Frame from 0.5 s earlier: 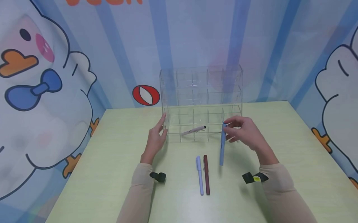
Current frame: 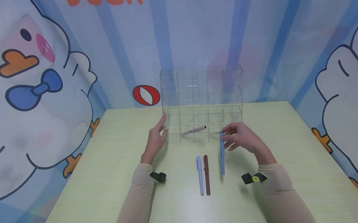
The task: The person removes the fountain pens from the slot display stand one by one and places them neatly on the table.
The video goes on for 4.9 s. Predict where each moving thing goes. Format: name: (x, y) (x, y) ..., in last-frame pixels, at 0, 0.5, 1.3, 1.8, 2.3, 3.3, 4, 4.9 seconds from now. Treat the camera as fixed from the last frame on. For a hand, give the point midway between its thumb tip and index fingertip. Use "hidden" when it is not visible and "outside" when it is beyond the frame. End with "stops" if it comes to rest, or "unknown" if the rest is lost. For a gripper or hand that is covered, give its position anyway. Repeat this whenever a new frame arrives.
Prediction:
steel-blue fountain pen: (222, 153) (222, 161) (217, 168) (215, 173) stops
right hand: (218, 133) (216, 140) (211, 148) (209, 152) (208, 154) (207, 156) (207, 155) (209, 144)

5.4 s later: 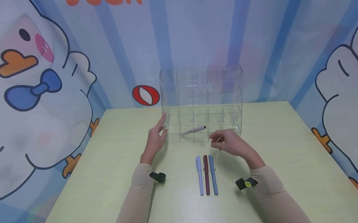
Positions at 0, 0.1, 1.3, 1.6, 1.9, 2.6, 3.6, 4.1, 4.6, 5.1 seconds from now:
pale green fountain pen: (225, 129) (225, 129) (225, 129) (225, 129) (225, 129) (224, 131) (224, 130) (225, 127) (226, 123) (228, 121)
right hand: (207, 140) (207, 138) (217, 125) (219, 124) (220, 124) (222, 126) (222, 127) (223, 123) (225, 118) (229, 114)

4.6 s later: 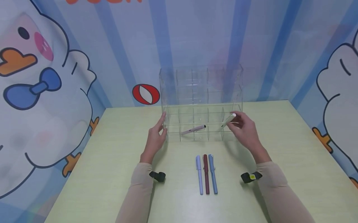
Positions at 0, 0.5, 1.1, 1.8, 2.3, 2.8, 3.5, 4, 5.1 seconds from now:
pale green fountain pen: (226, 123) (228, 121) (229, 121) (229, 125) (229, 129) (229, 138) (230, 165) (224, 169) (221, 173)
right hand: (225, 118) (229, 113) (231, 111) (228, 112) (226, 114) (223, 122) (221, 147) (217, 151) (214, 153)

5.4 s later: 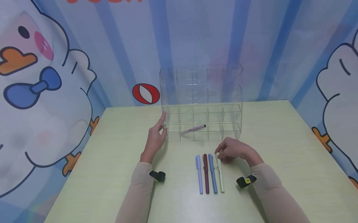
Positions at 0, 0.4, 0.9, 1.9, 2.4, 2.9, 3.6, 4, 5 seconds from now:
pale pink fountain pen: (194, 129) (194, 129) (194, 129) (194, 129) (194, 129) (194, 129) (194, 129) (194, 129) (205, 122)
right hand: (213, 153) (213, 152) (213, 152) (217, 130) (214, 122) (206, 124) (199, 124) (197, 124) (208, 118)

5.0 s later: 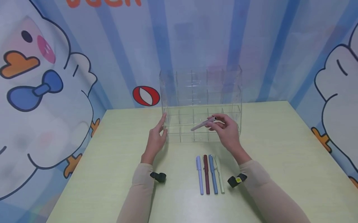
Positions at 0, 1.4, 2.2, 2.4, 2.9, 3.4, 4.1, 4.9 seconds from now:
pale pink fountain pen: (204, 123) (228, 123) (233, 131) (232, 133) (229, 139) (229, 145) (227, 156) (226, 164)
right hand: (207, 119) (233, 114) (235, 116) (232, 118) (228, 122) (225, 128) (223, 138) (220, 146)

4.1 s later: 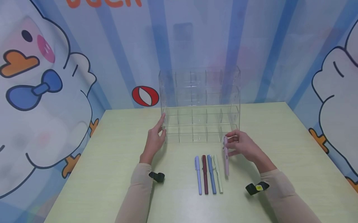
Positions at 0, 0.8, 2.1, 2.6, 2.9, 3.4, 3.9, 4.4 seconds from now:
pale pink fountain pen: (226, 156) (225, 165) (225, 172) stops
right hand: (221, 138) (218, 147) (217, 154) stops

